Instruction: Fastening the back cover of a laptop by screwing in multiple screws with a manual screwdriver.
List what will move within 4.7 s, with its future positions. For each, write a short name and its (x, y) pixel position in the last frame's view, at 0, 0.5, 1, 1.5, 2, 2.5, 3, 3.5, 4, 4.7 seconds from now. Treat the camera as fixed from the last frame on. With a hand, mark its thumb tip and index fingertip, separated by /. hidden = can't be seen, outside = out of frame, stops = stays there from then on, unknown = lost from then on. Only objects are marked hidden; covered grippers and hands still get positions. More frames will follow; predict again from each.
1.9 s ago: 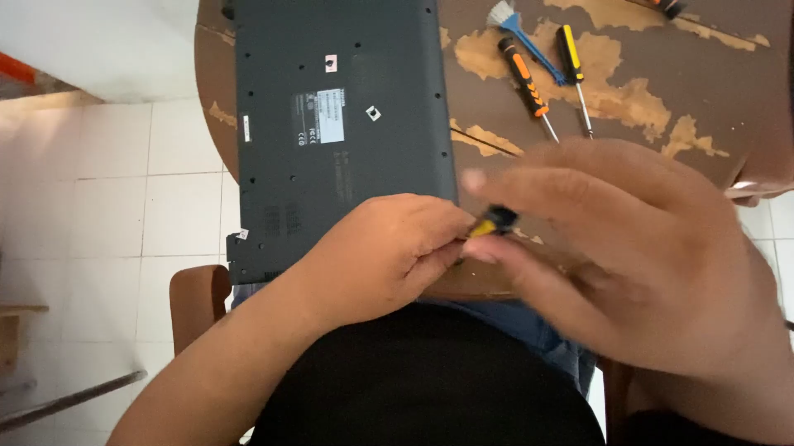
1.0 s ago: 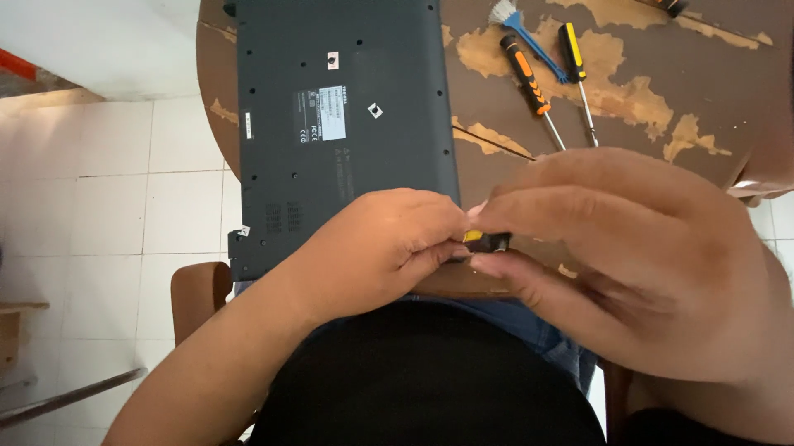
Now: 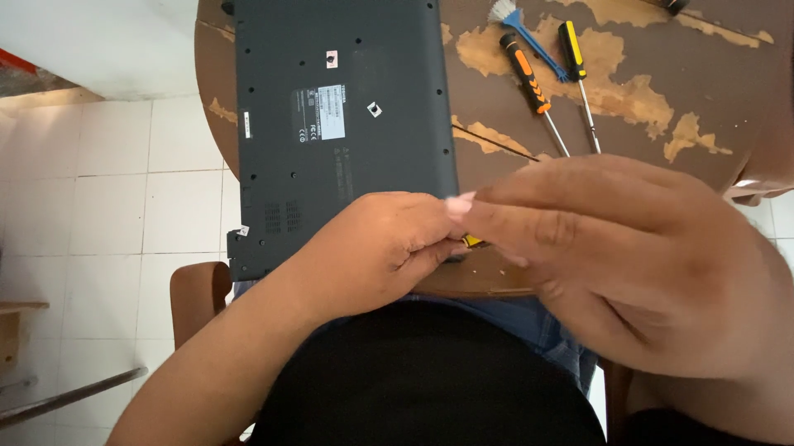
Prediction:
long yellow and black screwdriver: (473, 239) (478, 229) (489, 228) (485, 249) (483, 230) (679, 156) outside outside outside (696, 30)
tiny screw: hidden hidden hidden hidden hidden hidden hidden hidden outside (477, 113)
left hand: (459, 246)/(472, 241) (460, 245)/(460, 245) (458, 244)/(462, 245) (465, 249)/(466, 250) (452, 243)/(446, 257) (439, 250)/(444, 220) (461, 270)/(476, 223) (461, 268)/(471, 220) (461, 269)/(469, 219) (410, 176)/(407, 123)
right hand: (543, 238)/(465, 209) (498, 232)/(482, 200) (479, 248)/(522, 213) (527, 248)/(478, 226) (482, 253)/(518, 220) (640, 157)/(655, 114) outside outside outside (755, 11)/outside

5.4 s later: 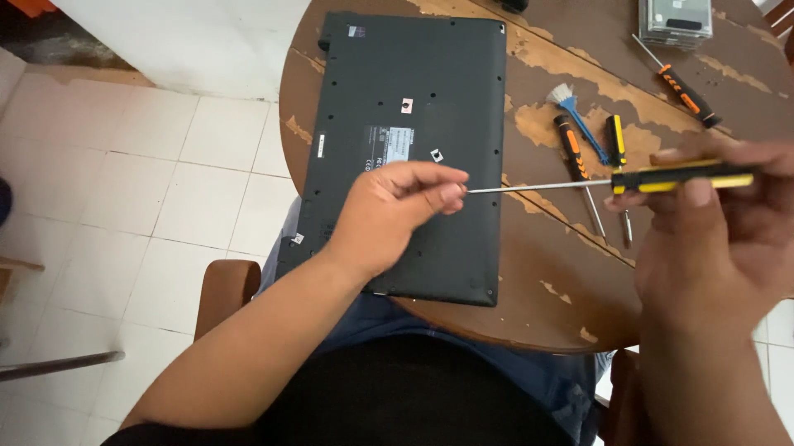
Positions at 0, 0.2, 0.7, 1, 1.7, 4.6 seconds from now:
long yellow and black screwdriver: (645, 181) (627, 196) (619, 219) (611, 223) (605, 226) hidden
tiny screw: (465, 191) (450, 184) (441, 181) (443, 185) (449, 192) hidden
left hand: (456, 191)/(463, 177) (436, 178)/(443, 171) (430, 179)/(443, 178) (432, 181)/(443, 177) (442, 191)/(449, 183) (507, 121)/(509, 54)
right hand: (701, 185)/(727, 162) (680, 209)/(718, 188) (672, 235)/(704, 226) (666, 240)/(693, 234) (659, 254)/(678, 234) unknown

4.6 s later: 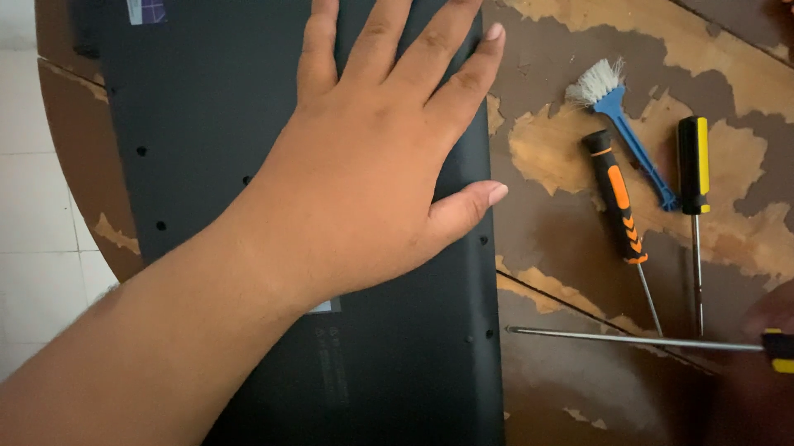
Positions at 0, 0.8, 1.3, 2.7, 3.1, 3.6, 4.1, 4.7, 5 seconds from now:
long yellow and black screwdriver: hidden (718, 412) hidden hidden hidden outside (602, 325) (601, 266) outside
tiny screw: hidden (494, 328) hidden hidden hidden hidden (508, 394) (496, 325) outside
left hand: (504, 186)/(497, 33) (501, 191)/(502, 42) (501, 164)/(505, 23) (555, 410)/(554, 395) (532, 404)/(533, 404) outside/(355, 377) outside outside outside/(190, 430)

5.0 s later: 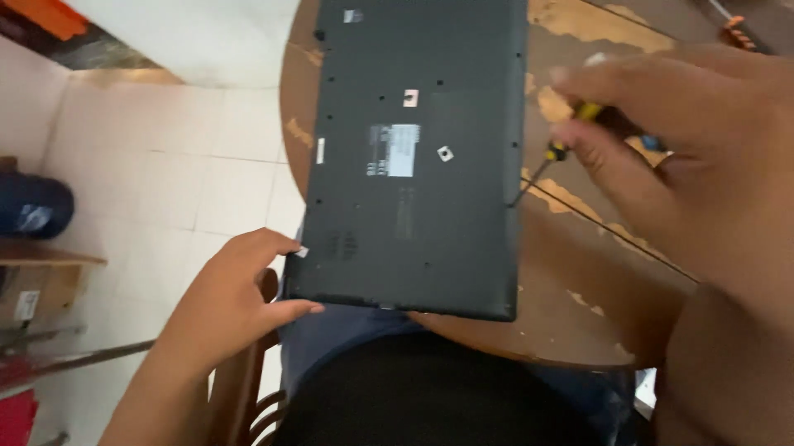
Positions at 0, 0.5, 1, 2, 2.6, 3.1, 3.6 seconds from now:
black laptop: (412, 151) (412, 151) (412, 151) (412, 151) (412, 151) (408, 148) (368, 137)
long yellow and black screwdriver: (566, 139) (563, 146) (557, 149) (564, 159) (564, 146) (793, 47) outside
left hand: (320, 310)/(303, 252) (321, 308)/(307, 254) (320, 309)/(305, 251) (319, 309)/(304, 254) (318, 307)/(304, 255) (309, 308)/(296, 254) (243, 228)/(238, 189)
right hand: (569, 113)/(559, 76) (577, 101)/(567, 105) (579, 106)/(572, 110) (565, 117)/(591, 125) (592, 140)/(586, 117) unknown

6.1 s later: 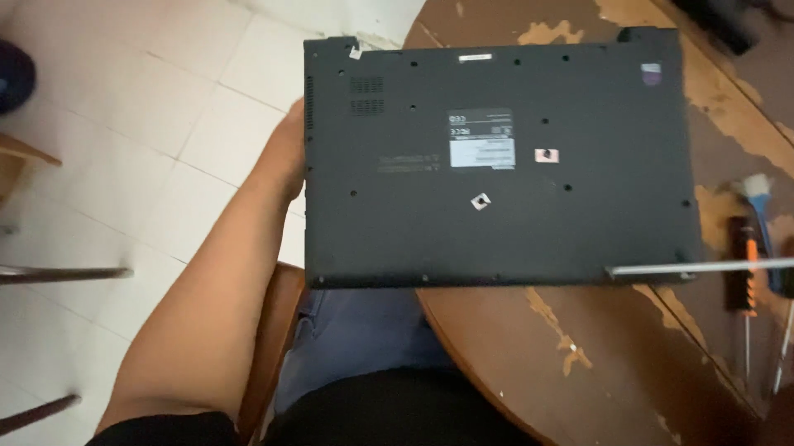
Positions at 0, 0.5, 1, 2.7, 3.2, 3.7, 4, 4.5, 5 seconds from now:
long yellow and black screwdriver: hidden (779, 310) (735, 292) (733, 297) (723, 294) (718, 299) (714, 310) (701, 316) (690, 302)
tiny screw: hidden (543, 280) (514, 243) (504, 216) (501, 213) (501, 215) (500, 210) stops
left hand: (278, 71)/(313, 60) (293, 50)/(299, 41) (522, 262)/(518, 231) (490, 207)/(496, 208) (491, 209)/(496, 210) (493, 206)/(495, 210) stops

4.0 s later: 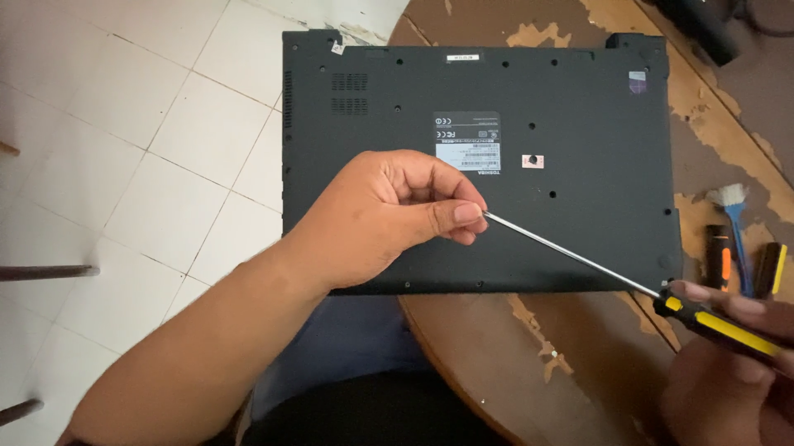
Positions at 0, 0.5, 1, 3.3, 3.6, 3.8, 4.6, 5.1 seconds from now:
long yellow and black screwdriver: (690, 313) (678, 319) (670, 307) hidden (739, 396) (733, 367) outside outside
left hand: (476, 208)/(479, 213) (475, 207)/(476, 214) (475, 205)/(474, 213) (484, 293)/(524, 219) (483, 297)/(524, 223) (488, 298)/(529, 226) (664, 284)/(656, 303) (674, 300)/(666, 304)
right hand: (752, 344)/(744, 300) (738, 321)/(730, 323) (728, 349)/(782, 354) unknown

